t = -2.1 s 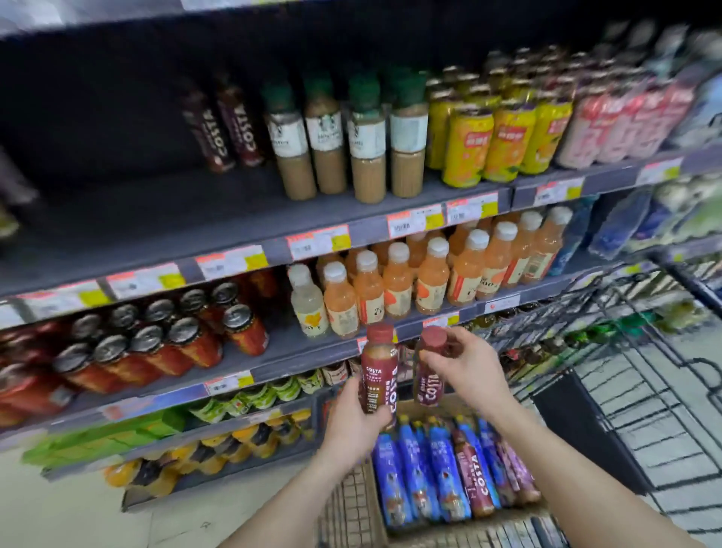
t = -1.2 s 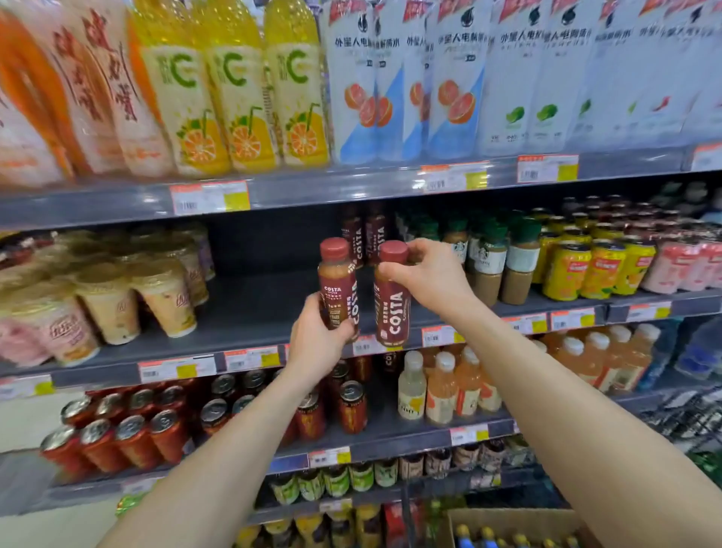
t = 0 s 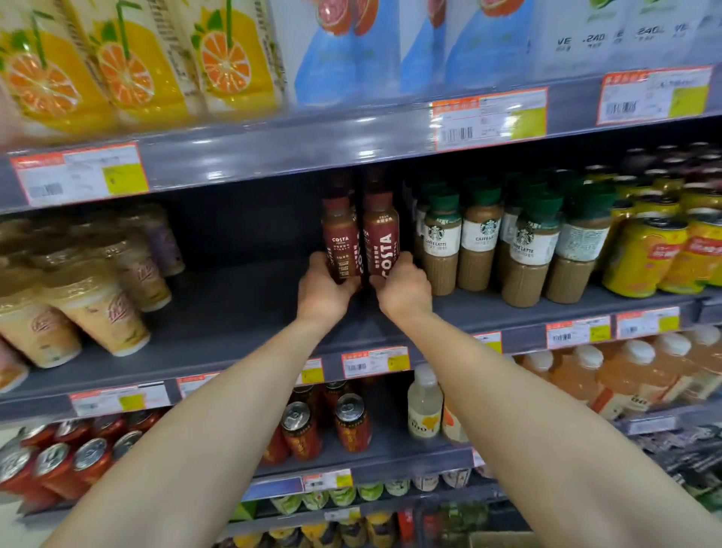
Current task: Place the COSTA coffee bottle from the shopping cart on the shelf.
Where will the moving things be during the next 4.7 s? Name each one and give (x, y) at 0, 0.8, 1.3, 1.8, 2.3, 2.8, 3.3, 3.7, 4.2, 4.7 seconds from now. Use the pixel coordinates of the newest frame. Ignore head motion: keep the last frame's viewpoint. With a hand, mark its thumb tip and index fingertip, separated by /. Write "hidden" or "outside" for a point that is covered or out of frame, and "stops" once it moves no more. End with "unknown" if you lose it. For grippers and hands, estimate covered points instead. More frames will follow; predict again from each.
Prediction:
dark red COSTA coffee bottle: (341, 242) (347, 226) stops
dark red COSTA coffee bottle: outside outside outside outside outside outside outside outside outside (547, 509)
dark red COSTA coffee bottle: outside outside outside outside outside outside outside outside outside (581, 505)
left hand: (357, 278)/(337, 264) (358, 259)/(345, 242) (356, 289)/(351, 271) (430, 417)/(429, 391) outside outside outside outside outside outside/(546, 525)
right hand: (374, 277)/(396, 268) (378, 258)/(409, 244) (362, 291)/(392, 265) (470, 420)/(474, 392) outside outside outside outside outside outside/(618, 546)

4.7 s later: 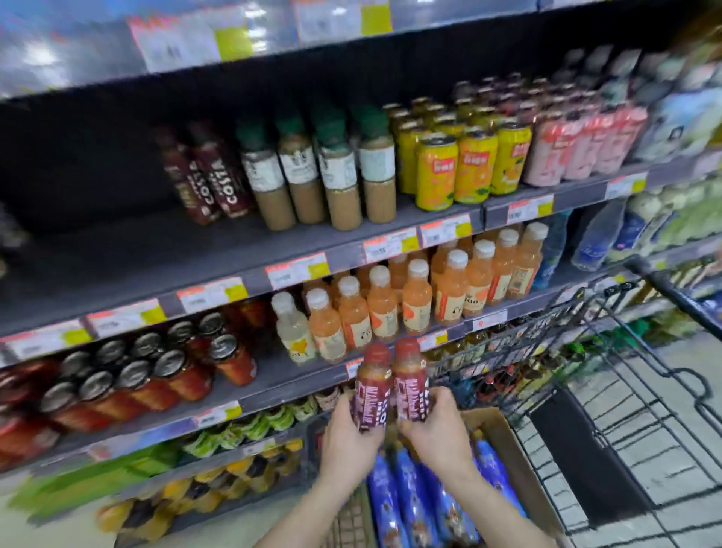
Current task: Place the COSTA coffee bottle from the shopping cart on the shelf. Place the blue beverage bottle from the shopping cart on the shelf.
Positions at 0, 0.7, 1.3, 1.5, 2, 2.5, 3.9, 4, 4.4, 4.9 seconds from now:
dark red COSTA coffee bottle: (373, 389) (183, 248) (178, 204) (177, 204) (182, 199) (187, 197) hidden hidden hidden hidden
dark red COSTA coffee bottle: (411, 384) (279, 274) (217, 204) (208, 191) (226, 187) (225, 187) hidden hidden hidden hidden
blue bottle with yellow cap: (386, 504) (386, 504) (386, 504) (386, 504) (386, 504) (386, 504) (386, 504) (386, 504) (385, 481) (392, 488)
left hand: (385, 426)/(370, 400) (217, 290)/(176, 255) (203, 233)/(180, 218) (203, 240)/(178, 223) (202, 236)/(183, 222) (207, 232)/(187, 216) (400, 522)/(389, 518) (402, 519)/(386, 512) (409, 509)/(377, 497) (408, 513)/(384, 500)
right hand: (397, 419)/(419, 402) (259, 320)/(288, 287) (206, 250)/(232, 217) (199, 230)/(223, 204) (220, 221)/(241, 217) (221, 225)/(245, 222) (461, 508)/(471, 501) (454, 503)/(462, 499) (438, 501)/(456, 495) (439, 506)/(455, 505)

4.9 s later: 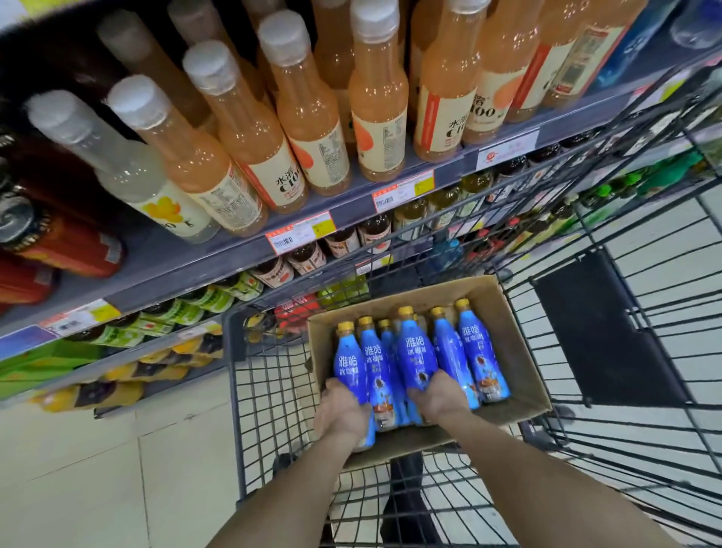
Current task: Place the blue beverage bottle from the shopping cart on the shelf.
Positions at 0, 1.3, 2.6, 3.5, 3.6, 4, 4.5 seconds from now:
blue bottle with yellow cap: (352, 375) outside hidden hidden hidden hidden outside
blue bottle with yellow cap: (415, 357) outside hidden hidden hidden hidden hidden
left hand: (369, 402)/(341, 389) outside unknown
right hand: (407, 389)/(427, 385) outside outside outside outside outside outside

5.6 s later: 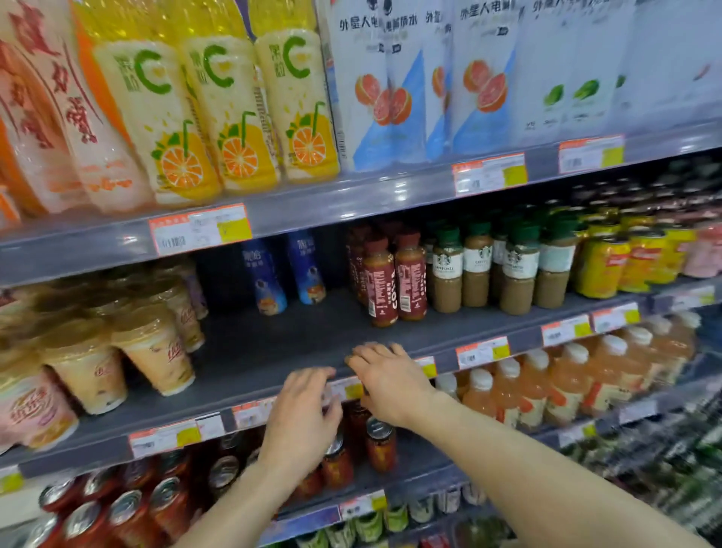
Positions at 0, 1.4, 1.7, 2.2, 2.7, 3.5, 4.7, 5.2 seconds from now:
blue bottle with yellow cap: hidden outside outside outside outside outside (234, 369) (238, 318)
blue bottle with yellow cap: hidden outside outside outside outside outside (332, 314) (323, 295)
left hand: (338, 396)/(334, 371) outside outside outside outside outside/(455, 539) (264, 412)/(212, 372) (261, 353)/(217, 320)
right hand: (363, 393)/(349, 354) outside outside outside outside (567, 540)/(573, 524) (307, 280)/(321, 269) (302, 271)/(318, 265)

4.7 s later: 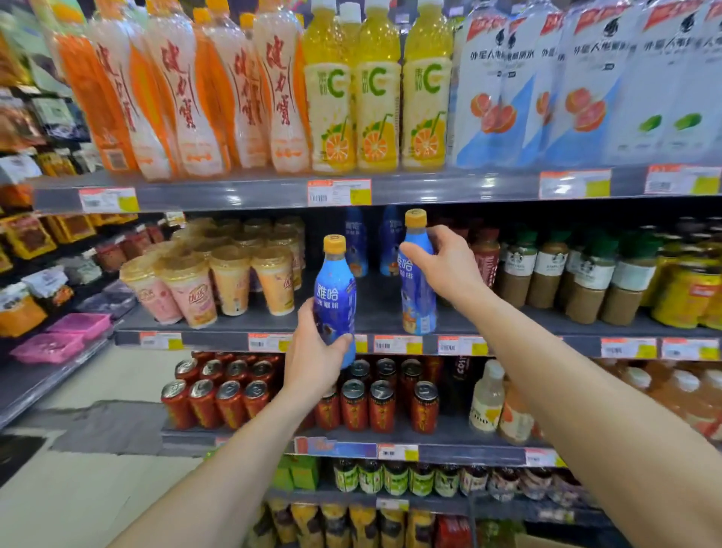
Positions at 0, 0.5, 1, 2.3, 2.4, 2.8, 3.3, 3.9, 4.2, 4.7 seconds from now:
blue bottle with yellow cap: (335, 299) (340, 267) (334, 267) (351, 247) stops
blue bottle with yellow cap: (416, 273) (407, 264) (397, 250) stops
left hand: (350, 335)/(320, 297) (351, 297)/(325, 265) (347, 296)/(324, 267) (363, 278)/(343, 262) (366, 276)/(347, 265) (368, 274)/(348, 264) (373, 306)/(366, 290) (436, 495)/(433, 471) outside outside
right hand: (403, 244)/(414, 239) (395, 241)/(406, 241) (386, 290)/(404, 281) (391, 348)/(398, 308) (392, 348)/(398, 309) (392, 348)/(400, 310) (393, 348)/(401, 312) (460, 442)/(467, 408) outside outside

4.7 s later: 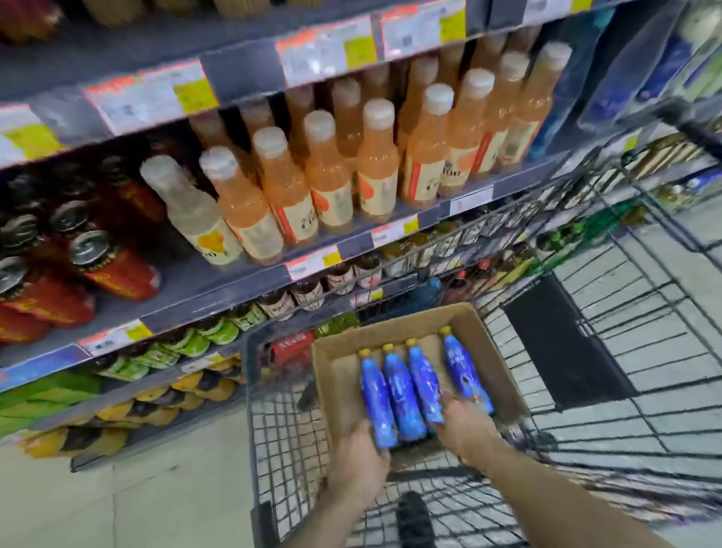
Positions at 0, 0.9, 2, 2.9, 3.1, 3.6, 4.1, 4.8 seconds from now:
blue bottle with yellow cap: (377, 399) (372, 390) (35, 525) outside outside outside outside outside
blue bottle with yellow cap: (425, 382) (429, 380) (218, 472) outside outside outside outside outside
left hand: (382, 441)/(374, 430) (390, 424)/(368, 415) outside outside outside outside outside outside
right hand: (435, 423)/(437, 407) (425, 401)/(444, 392) outside/(238, 521) outside outside outside outside outside

